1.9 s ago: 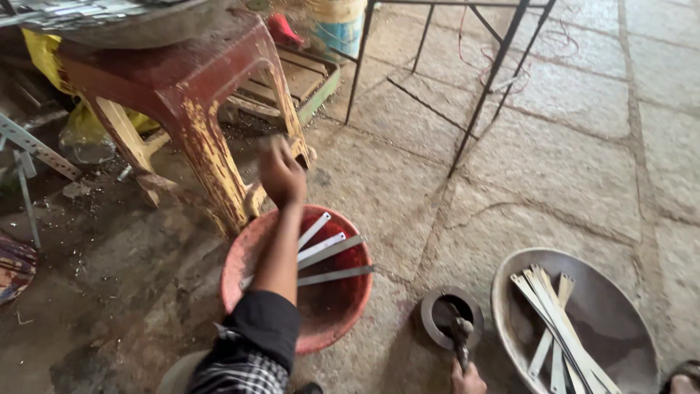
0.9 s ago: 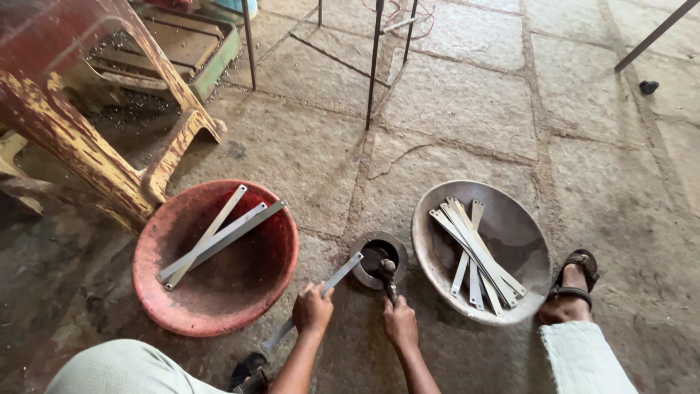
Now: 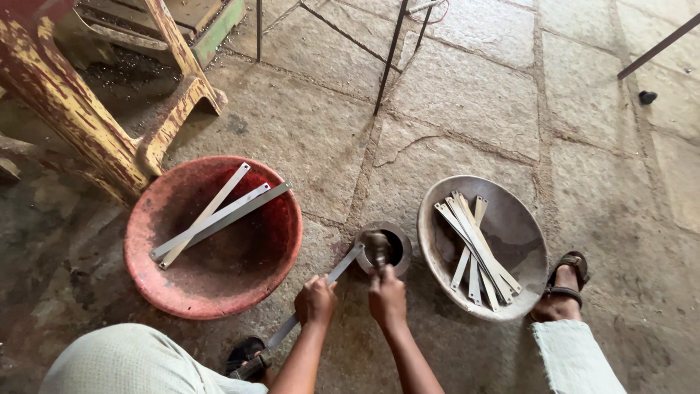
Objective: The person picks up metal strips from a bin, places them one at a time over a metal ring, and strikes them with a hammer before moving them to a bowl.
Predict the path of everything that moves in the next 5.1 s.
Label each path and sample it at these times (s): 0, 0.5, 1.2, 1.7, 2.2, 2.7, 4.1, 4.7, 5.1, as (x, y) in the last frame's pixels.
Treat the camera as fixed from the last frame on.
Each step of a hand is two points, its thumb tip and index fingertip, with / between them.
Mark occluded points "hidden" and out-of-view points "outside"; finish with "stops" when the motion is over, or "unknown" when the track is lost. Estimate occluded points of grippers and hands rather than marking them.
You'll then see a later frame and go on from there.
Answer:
ball-peen hammer: (381, 263) (373, 269) (396, 275) (401, 272) (411, 260) (388, 263) (385, 274) (396, 283) (397, 284)
flat metal strip: (315, 295) (313, 297) (322, 255) (300, 270) (301, 277) (300, 277) (468, 239) (476, 247) (476, 247)
left hand: (332, 282)/(326, 281) (331, 282)/(325, 282) (326, 263)/(322, 266) (301, 265)/(297, 266) (300, 270)/(302, 274) (299, 271)/(299, 274) (457, 221)/(443, 216) (254, 221)/(248, 213) (257, 216)/(252, 207)
right hand: (377, 268)/(383, 269) (370, 271)/(375, 272) (389, 281)/(393, 288) (395, 276)/(398, 289) (395, 266)/(394, 267) (377, 273)/(381, 276) (378, 299)/(385, 298) (391, 295)/(397, 298) (390, 294)/(398, 299)

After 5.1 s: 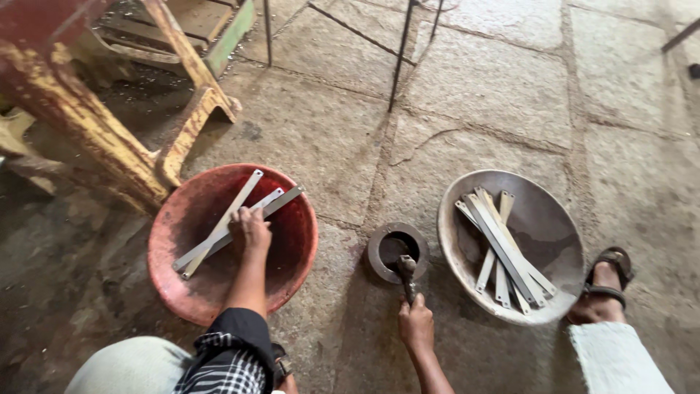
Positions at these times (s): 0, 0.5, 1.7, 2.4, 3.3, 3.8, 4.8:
ball-peen hammer: (410, 287) (407, 287) (381, 260) (392, 258) (417, 271) (412, 261) (392, 275)
flat metal strip: (243, 228) (290, 209) (330, 288) (328, 291) (302, 289) (305, 285) (309, 286)
left hand: (265, 223)/(259, 214) (287, 198)/(288, 198) (341, 278)/(337, 282) (340, 278)/(337, 281) (307, 280)/(298, 281) stops
right hand: (404, 297)/(413, 302) (402, 298)/(410, 302) (381, 264)/(388, 273) (386, 265)/(386, 273) (419, 275)/(412, 291) (396, 266)/(396, 274) (387, 283)/(385, 289)

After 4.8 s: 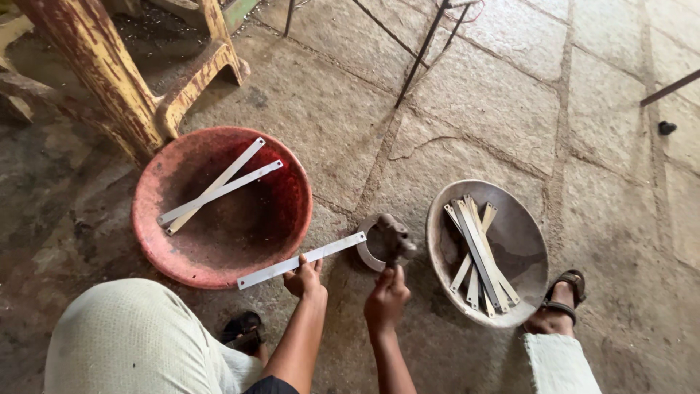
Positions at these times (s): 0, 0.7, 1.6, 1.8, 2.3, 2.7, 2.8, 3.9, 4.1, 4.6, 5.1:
ball-peen hammer: (392, 260) (400, 271) (384, 276) (387, 280) (392, 277) (389, 274) (390, 275) (395, 272) (403, 257) (400, 249) (383, 256)
flat metal strip: (302, 260) (295, 260) (483, 257) stops
flat metal strip: (221, 192) (221, 192) (221, 192) (221, 192) (233, 206) (248, 218) (248, 224) (320, 276) (317, 280) stops
flat metal strip: (215, 186) (215, 186) (215, 186) (215, 186) (238, 203) (249, 215) stops
left hand: (301, 257)/(291, 257) (297, 253)/(292, 253) (412, 217)/(409, 217) (294, 193)/(290, 185) (240, 202)/(236, 200) (247, 219)/(250, 217) (248, 216)/(251, 214) (331, 260)/(329, 271) (331, 266)/(323, 270) stops
right hand: (387, 267)/(382, 273) (400, 271)/(393, 280) (386, 285)/(383, 297) (388, 288)/(385, 298) (394, 285)/(390, 297) (391, 284)/(388, 293) (392, 284)/(389, 293) (399, 278)/(393, 287) (405, 265)/(398, 273) (398, 261)/(388, 263) (378, 263)/(377, 268)

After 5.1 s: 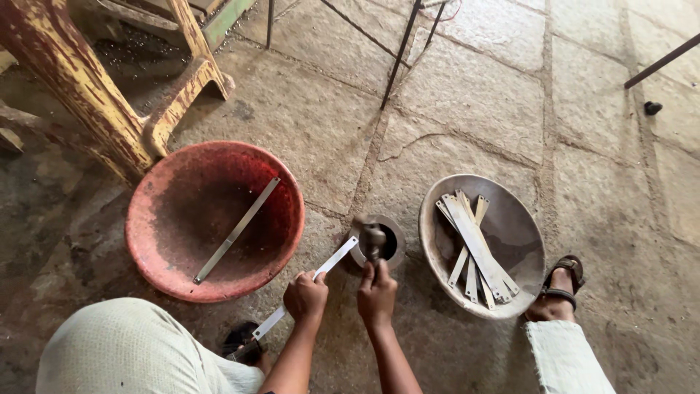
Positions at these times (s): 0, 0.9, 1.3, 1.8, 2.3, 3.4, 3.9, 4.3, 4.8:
ball-peen hammer: (374, 255) (409, 267) (393, 255) (369, 259) (364, 262) (381, 269) (389, 275) (384, 273) (384, 271)
flat metal strip: (306, 286) (304, 247) (297, 276) (295, 275) (294, 277) (482, 242) stops
flat metal strip: (237, 230) (237, 230) (237, 230) (237, 230) (237, 230) (237, 230) (244, 228) (283, 224) (309, 284)
left hand: (322, 272)/(315, 276) (301, 247)/(299, 244) (294, 271)/(293, 275) (292, 271)/(292, 274) (293, 271)/(291, 274) (458, 232)/(441, 223) (264, 220)/(248, 216) (294, 215)/(286, 217) (322, 269)/(314, 275)
right hand: (369, 262)/(370, 268) (406, 268)/(398, 284) (393, 261)/(386, 275) (368, 265)/(363, 271) (364, 269)/(362, 275) (378, 291)/(384, 291) (388, 283)/(387, 291) (383, 281)/(383, 290) (383, 276)/(385, 287)

